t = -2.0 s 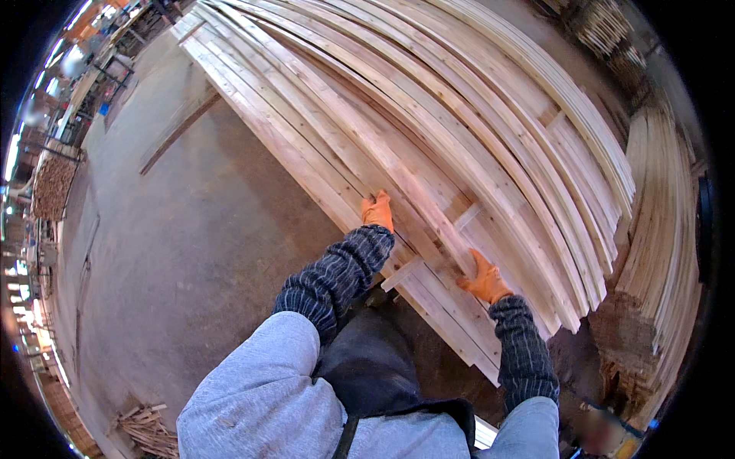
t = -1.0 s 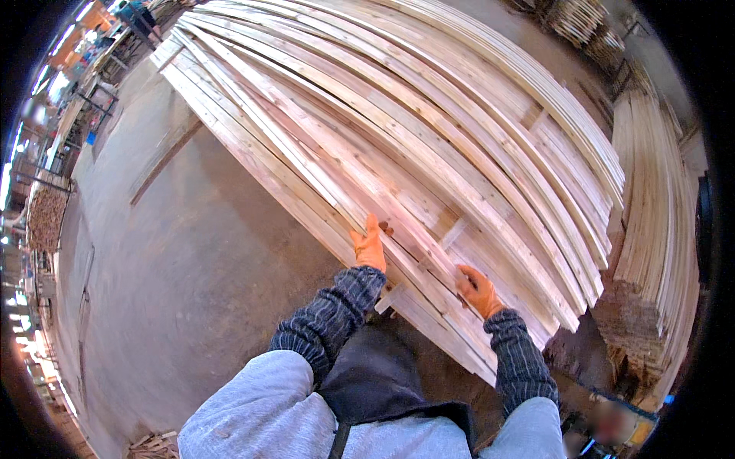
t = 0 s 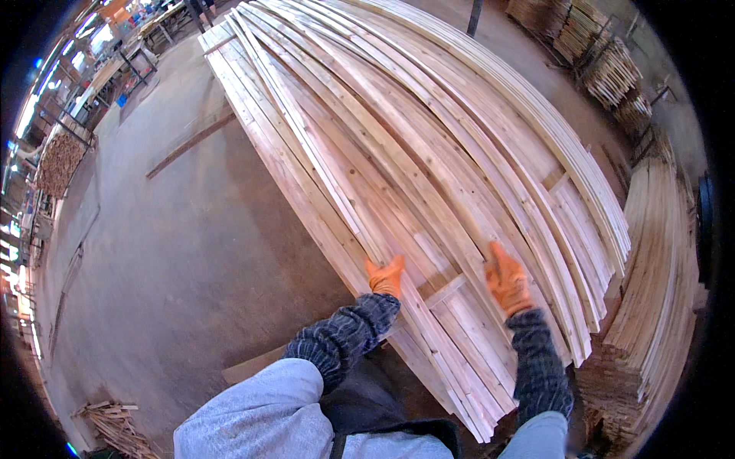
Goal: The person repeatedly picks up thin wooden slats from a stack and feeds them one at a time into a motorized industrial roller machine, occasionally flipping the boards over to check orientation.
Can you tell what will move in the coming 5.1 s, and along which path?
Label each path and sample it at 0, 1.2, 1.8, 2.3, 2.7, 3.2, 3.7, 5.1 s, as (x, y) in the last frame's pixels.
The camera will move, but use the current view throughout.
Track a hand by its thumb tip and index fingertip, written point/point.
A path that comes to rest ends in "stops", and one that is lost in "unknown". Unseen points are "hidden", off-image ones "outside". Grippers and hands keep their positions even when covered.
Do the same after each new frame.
bundle of thin wooden slats: (350, 218) (354, 224) (361, 226) (361, 226) (360, 223) (366, 228) (405, 321) outside
left hand: (400, 255)/(372, 252) (403, 268)/(376, 268) (402, 269)/(377, 266) (387, 266)/(381, 265) (388, 290)/(395, 267) (401, 293)/(396, 276) (335, 214)/(369, 201) (355, 415)/(393, 409)
right hand: (488, 267)/(493, 243) (463, 361)/(470, 338) (433, 305)/(445, 273) (417, 321)/(432, 298) (394, 305)/(416, 266) (416, 323)/(436, 303) outside outside

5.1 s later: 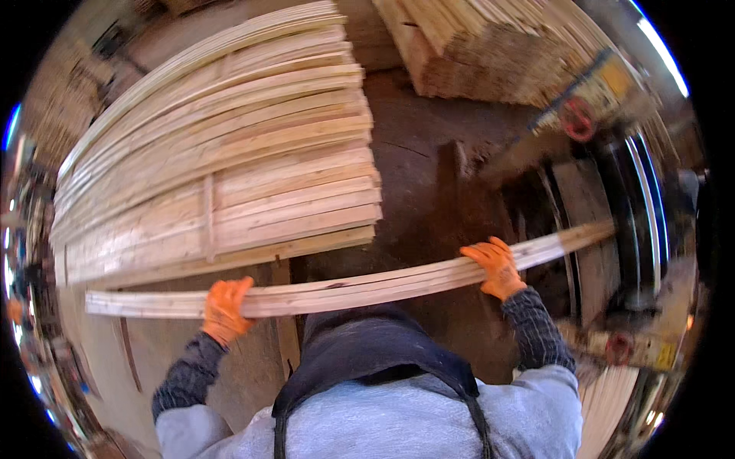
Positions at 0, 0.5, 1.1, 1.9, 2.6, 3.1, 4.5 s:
bundle of thin wooden slats: (339, 294) (311, 290) (295, 286) (337, 283) (339, 275) hidden hidden
bundle of thin wooden slats: hidden hidden hidden hidden hidden (172, 220) (154, 222)
left hand: (253, 318)/(247, 281) (306, 302)/(303, 270) (241, 303)/(232, 271) (263, 307)/(258, 274) (267, 221)/(262, 198) (185, 221)/(189, 239) (168, 213)/(178, 208)
right hand: (484, 281)/(465, 250) (410, 284)/(376, 258) (457, 268)/(432, 231) (432, 276)/(410, 244) (266, 159)/(259, 124) (269, 210)/(267, 181) (265, 216)/(252, 190)

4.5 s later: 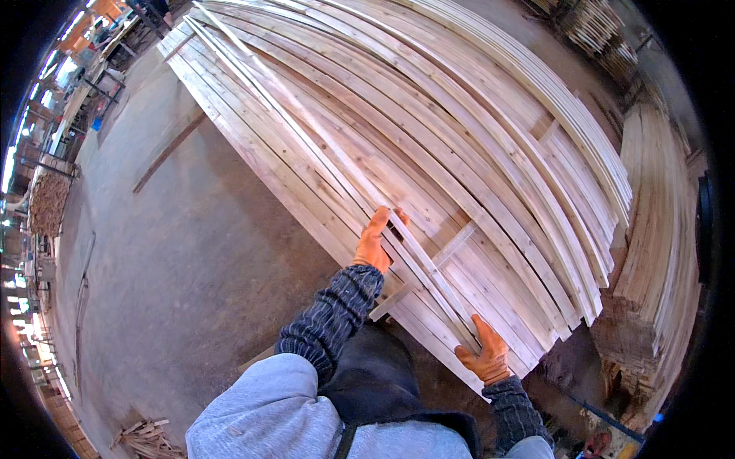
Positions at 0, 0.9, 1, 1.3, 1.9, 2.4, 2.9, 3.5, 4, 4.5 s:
bundle of thin wooden slats: (350, 186) (344, 192) (344, 192) (337, 191) (342, 196) (347, 203) (351, 205) (379, 238) (498, 456) outside
left hand: (382, 209)/(392, 210) (377, 218)/(382, 218) (378, 217)/(384, 217) (379, 218)/(384, 216) (372, 223)/(375, 213) (378, 221)/(381, 213) (369, 213)/(366, 217) (377, 263)/(399, 235) (308, 242)/(325, 233) (405, 400)/(425, 389)
right hand: (461, 350)/(477, 317) (496, 246)/(491, 221) (498, 246)/(492, 220) (477, 280)/(472, 254) (450, 297)/(454, 282) (446, 279)/(452, 261) (400, 281)/(419, 244) (493, 412)/(518, 388) outside/(501, 449) outside

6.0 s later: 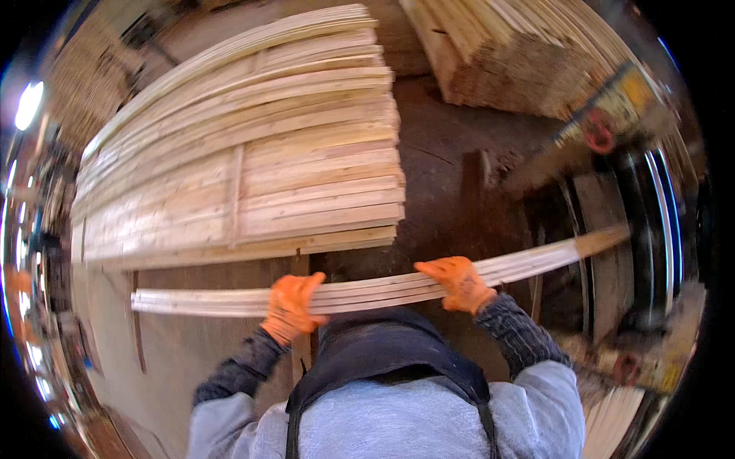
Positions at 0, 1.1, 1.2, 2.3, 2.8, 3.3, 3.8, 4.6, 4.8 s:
bundle of thin wooden slats: (373, 293) (362, 285) (368, 286) (486, 142) hidden hidden hidden hidden hidden
bundle of thin wooden slats: hidden hidden hidden (262, 148) (205, 205) (189, 206) (186, 205) stops
left hand: (324, 317)/(319, 277) (281, 301)/(273, 273) (293, 301)/(284, 274) (234, 205)/(227, 197) (209, 187)/(208, 209) (207, 190)/(208, 214) (200, 198)/(209, 218) (220, 201)/(216, 220) (258, 200)/(252, 200)
right hand: (442, 298)/(418, 266) (467, 276)/(444, 242) (460, 279)/(434, 245) (403, 111)/(414, 102) (421, 166)/(425, 163) (291, 177)/(298, 171) (292, 183)/(297, 173) (213, 201)/(214, 180) (220, 218)/(211, 194)

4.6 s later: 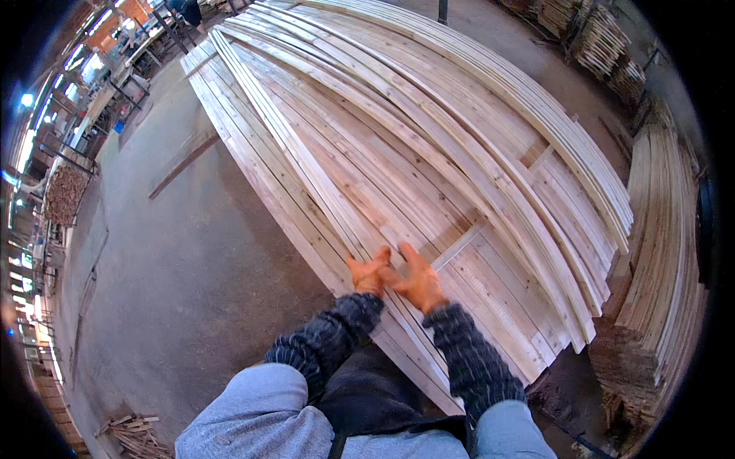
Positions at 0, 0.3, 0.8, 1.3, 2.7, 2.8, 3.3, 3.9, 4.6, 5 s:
bundle of thin wooden slats: (339, 216) (340, 226) (439, 340) outside outside outside outside outside outside outside
left hand: (382, 250)/(355, 247) (418, 323)/(410, 303) (325, 232)/(356, 212) (331, 303)/(357, 296) (381, 404)/(369, 397) (389, 423)/(381, 416) (333, 396)/(344, 390) (363, 444)/(401, 432) outside outside/(449, 440)
right hand: (384, 280)/(404, 247) (369, 290)/(385, 247) (471, 450)/(490, 419) outside outside outside outside outside/(424, 456) outside outside

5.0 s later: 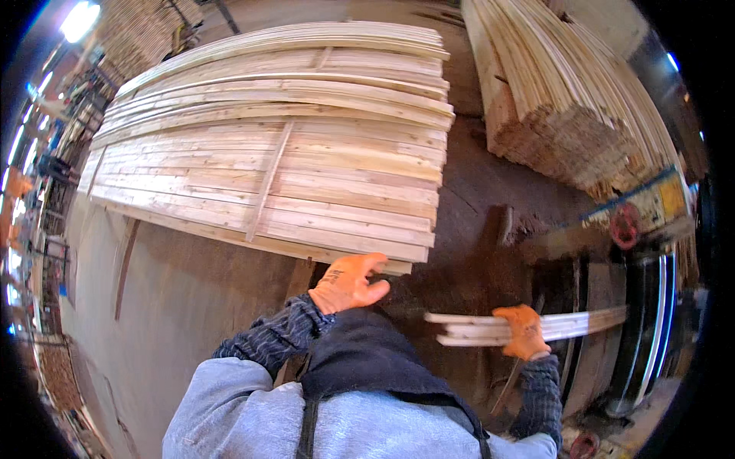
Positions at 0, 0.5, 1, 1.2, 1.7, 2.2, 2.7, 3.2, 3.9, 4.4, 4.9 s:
bundle of thin wooden slats: (534, 328) (566, 242) hidden hidden hidden hidden hidden hidden hidden hidden hidden
bundle of thin wooden slats: hidden hidden (258, 125) (239, 146) (242, 148) (223, 156) (214, 149) (218, 150) (209, 158) (225, 160) (242, 168)
left hand: (384, 289)/(382, 259) (303, 221)/(298, 204) (264, 178)/(252, 174) (266, 162)/(255, 170) (266, 159)/(271, 176) (245, 159)/(219, 158) (232, 152)/(219, 161) (242, 143)/(217, 160) (237, 152)/(216, 166) (233, 164)/(236, 168) (246, 177)/(243, 174)
right hand: (499, 351)/(497, 314) (382, 136)/(391, 106) (369, 143)/(380, 120) (360, 189)/(361, 149) (330, 176)/(337, 158) (301, 173)/(300, 152) (311, 170)/(318, 156) (304, 171)/(309, 174) (313, 95)/(309, 84) (292, 184)/(291, 159) (306, 191)/(305, 173)

